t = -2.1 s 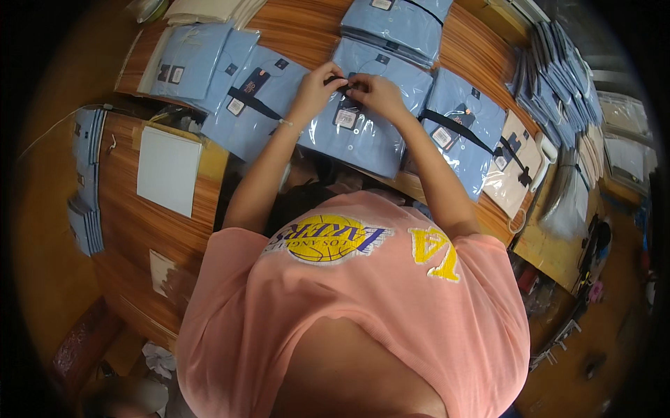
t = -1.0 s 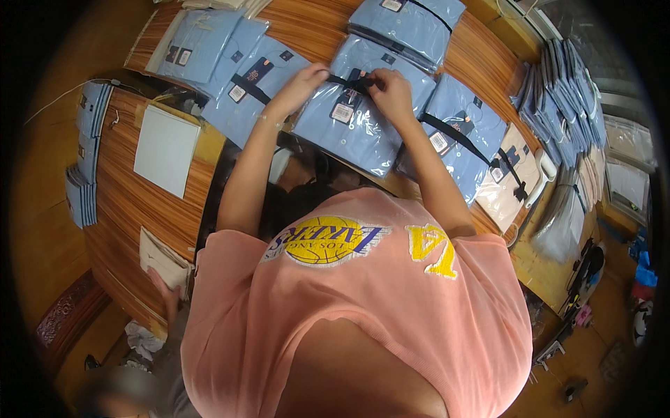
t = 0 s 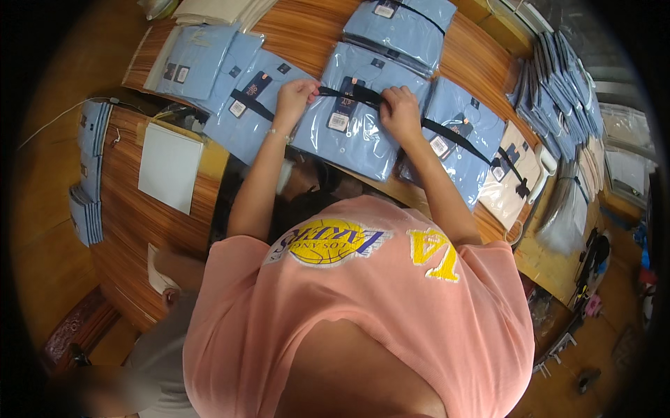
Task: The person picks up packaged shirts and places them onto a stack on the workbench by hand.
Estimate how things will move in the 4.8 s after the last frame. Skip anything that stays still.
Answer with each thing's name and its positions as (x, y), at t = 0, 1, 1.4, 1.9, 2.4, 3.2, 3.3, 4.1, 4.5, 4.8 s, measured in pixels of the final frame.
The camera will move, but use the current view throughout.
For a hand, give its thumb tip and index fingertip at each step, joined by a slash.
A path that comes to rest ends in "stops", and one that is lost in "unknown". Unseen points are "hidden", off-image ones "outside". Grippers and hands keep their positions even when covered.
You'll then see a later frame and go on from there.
bundle of packaged blue shirts: (361, 113) (361, 113) (361, 113) (361, 113) (361, 113) (361, 113) (361, 113) (367, 114) (385, 90) (370, 82)
black ribbon: (356, 95) (364, 94) (361, 102) (370, 96) (359, 94) (359, 101) (357, 101) (373, 110) (361, 118) (351, 101)
left hand: (314, 87)/(318, 86) (350, 91)/(351, 89) (359, 104)/(359, 97) (360, 107)/(362, 101) (352, 89)/(362, 90) (353, 98)/(359, 91) (351, 97)/(358, 92) (360, 81)/(353, 78) (330, 91)/(323, 65) (319, 73)/(302, 48)
right hand: (385, 104)/(383, 97) (382, 105)/(383, 99) (353, 59)/(357, 61) (378, 102)/(380, 102) (375, 98)/(377, 95) (366, 94)/(360, 90) (368, 95)/(363, 89) (402, 124)/(424, 115) (414, 122)/(423, 101) (404, 109)/(410, 95)

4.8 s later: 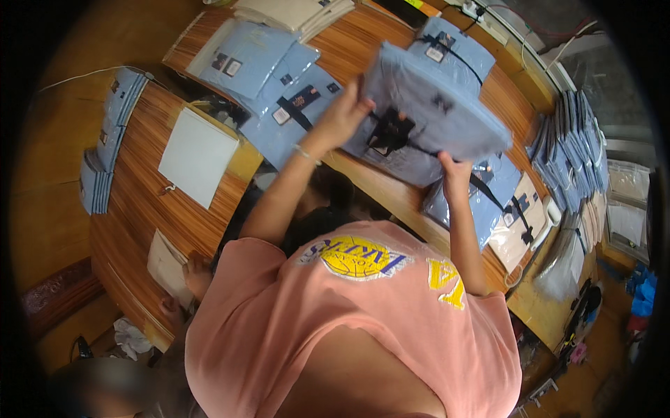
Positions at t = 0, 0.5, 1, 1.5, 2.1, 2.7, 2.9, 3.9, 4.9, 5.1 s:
bundle of packaged blue shirts: (419, 120) (399, 143) (418, 165) (418, 165) (352, 135) (379, 123) stops
packaged blue shirts with black band: (291, 115) (301, 126) (312, 112) (388, 142) (312, 98) (325, 98) stops
bundle of packaged blue shirts: (479, 199) (479, 199) (479, 199) (479, 199) (479, 199) (475, 187) (446, 185) (428, 170) stops
packaged blue shirts: hidden hidden hidden hidden hidden hidden (492, 201) (511, 209) stops
black ribbon: (485, 190) (485, 190) (485, 190) (485, 190) (485, 190) (481, 184) (453, 187) (470, 196) (428, 169) (428, 169)
black ribbon: hidden hidden hidden hidden hidden hidden (487, 206) (500, 202) (507, 208) (509, 213)
left hand: (374, 102)/(361, 73) (265, 128)/(252, 124) (289, 128)/(288, 108) (340, 92)/(336, 99) (299, 84)/(288, 85) (455, 163)/(445, 158) (422, 151)/(418, 147) (457, 195)/(462, 185) (484, 203)/(492, 194) (507, 213)/(509, 207)
right hand: (440, 150)/(445, 137) (428, 159)/(451, 152) (364, 118)/(361, 87) (429, 150)/(445, 142) (404, 139)/(409, 123) (503, 200)/(499, 197) (497, 195)/(504, 193) (462, 198)/(465, 191) (514, 220)/(520, 220) (514, 220)/(513, 221)

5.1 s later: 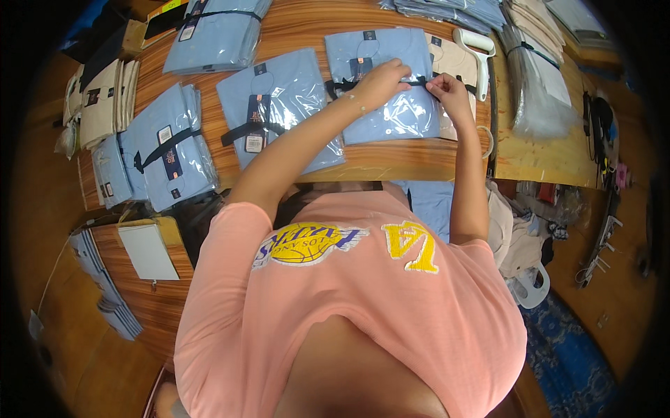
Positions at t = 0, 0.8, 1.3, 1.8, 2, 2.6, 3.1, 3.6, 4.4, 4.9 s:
packaged blue shirts: (383, 86) (383, 86) (383, 86) (383, 86) (383, 86) (397, 84) (400, 86) (416, 88) (279, 116) (280, 114)
packaged blue shirt: hidden hidden hidden (281, 120) (281, 120) (283, 116) (144, 163) (207, 127) hidden hidden
black ribbon: (254, 129) (254, 129) (254, 129) (254, 129) (332, 103) (346, 82) stops
black ribbon: (417, 82) (252, 98) hidden hidden hidden hidden hidden hidden hidden hidden
left hand: (407, 85)/(406, 77) (252, 118)/(234, 81) (139, 216)/(130, 215) (239, 132)/(237, 115) (254, 107)/(252, 103) (245, 111)/(233, 110) (103, 171)/(96, 167) (134, 125)/(131, 122) (241, 104)/(239, 98) (247, 100)/(240, 101)
right hand: (428, 84)/(430, 86) (251, 101)/(241, 102) (276, 85)/(275, 78) (354, 84)/(357, 79) (351, 96)/(346, 92) (433, 83)/(452, 83) (445, 78)/(447, 77) (457, 77)/(464, 71) (284, 135)/(275, 100) (304, 109)/(321, 79)

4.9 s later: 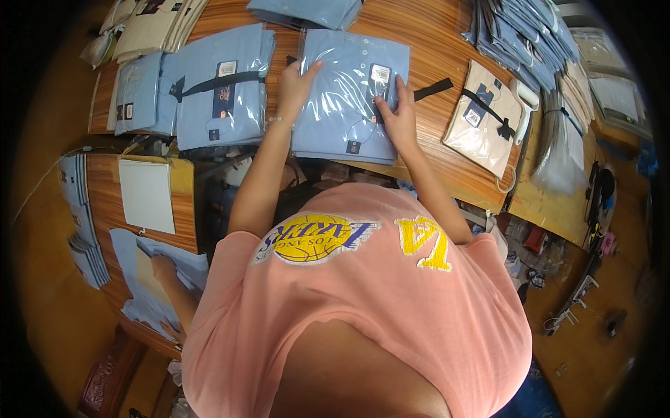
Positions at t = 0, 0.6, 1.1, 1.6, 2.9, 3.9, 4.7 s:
black ribbon: (432, 90) (432, 90) (432, 90) (432, 90) (432, 90) (424, 94) (369, 87)
left hand: (321, 69)/(308, 68) (321, 72)/(305, 59) (313, 73)/(280, 54) (346, 84)/(352, 59) (302, 106)/(301, 83) (302, 67)/(304, 75) (368, 92)/(369, 90)
right hand: (377, 98)/(399, 78) (374, 103)/(392, 77) (385, 98)/(407, 73) (355, 78)/(359, 54) (379, 116)/(387, 90) (432, 88)/(430, 84) (383, 85)/(377, 80)

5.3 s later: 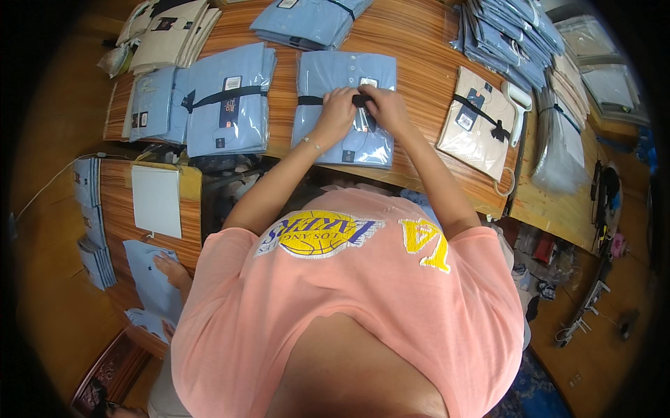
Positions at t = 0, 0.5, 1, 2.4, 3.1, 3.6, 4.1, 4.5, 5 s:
bundle of packaged blue shirts: (344, 110) (344, 110) (344, 110) (344, 110) (352, 106) (223, 90) (222, 101) (212, 100) (212, 100)
packaged blue shirts: (345, 108) (345, 108) (345, 108) (345, 108) (353, 105) (225, 90) (223, 101) (212, 100) (212, 100)
bundle of packaged blue shirts: (309, 19) (309, 19) (309, 19) (309, 19) (309, 19) (309, 19) (310, 9) (336, 41) (379, 67)
black ribbon: (360, 100) (373, 108) (391, 101) (385, 105) (375, 95) (238, 79) (233, 98) (214, 92) (214, 92)
black ribbon: (340, 7) (340, 7) (340, 7) (340, 7) (340, 7) (340, 7) outside (333, 37) (385, 63)
left hand: (354, 104)/(359, 96) (349, 110)/(364, 105) (386, 104)/(388, 100) (387, 99)/(403, 93) (313, 89)/(301, 84) (181, 87)/(183, 86) (188, 97)/(167, 93) (306, 51)/(278, 32) (382, 64)/(355, 45)
right hand: (367, 103)/(366, 94) (401, 106)/(405, 107) (403, 105)/(405, 110) (388, 95)/(380, 89) (392, 98)/(393, 92) (254, 77)/(264, 63) (304, 44)/(295, 18) (372, 96)/(344, 74) (410, 62)/(396, 71)

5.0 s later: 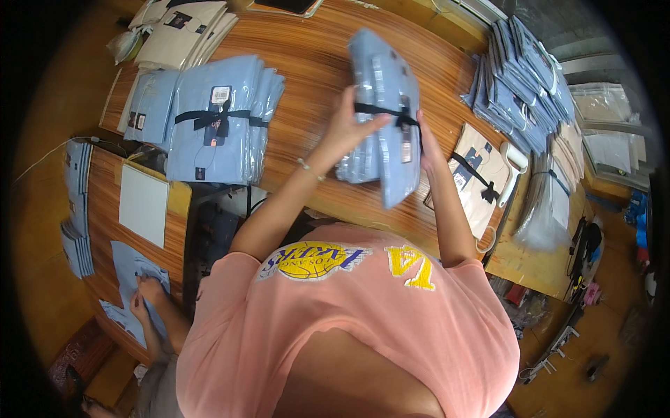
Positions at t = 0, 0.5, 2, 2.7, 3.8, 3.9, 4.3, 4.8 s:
bundle of packaged blue shirts: (385, 117) (377, 138) (366, 162) (488, 175) (468, 184) stops
packaged blue shirt: hidden hidden hidden (371, 167) (360, 159) (355, 157) (271, 161) (355, 146)
packaged blue shirt: (354, 157) (324, 162) (315, 184) stops
black ribbon: (393, 113) (367, 135) (437, 159) stops
left hand: (390, 121)/(366, 91) (345, 138)/(342, 112) (325, 129)/(318, 117) (276, 99)/(259, 85) (326, 144)/(309, 132) (319, 135)/(304, 123) (202, 101)/(173, 76) (298, 107)/(297, 94)
right hand: (417, 114)/(401, 117) (415, 141)/(421, 143) (404, 179)/(415, 172) (523, 196)/(517, 183) (499, 198)/(489, 190) stops

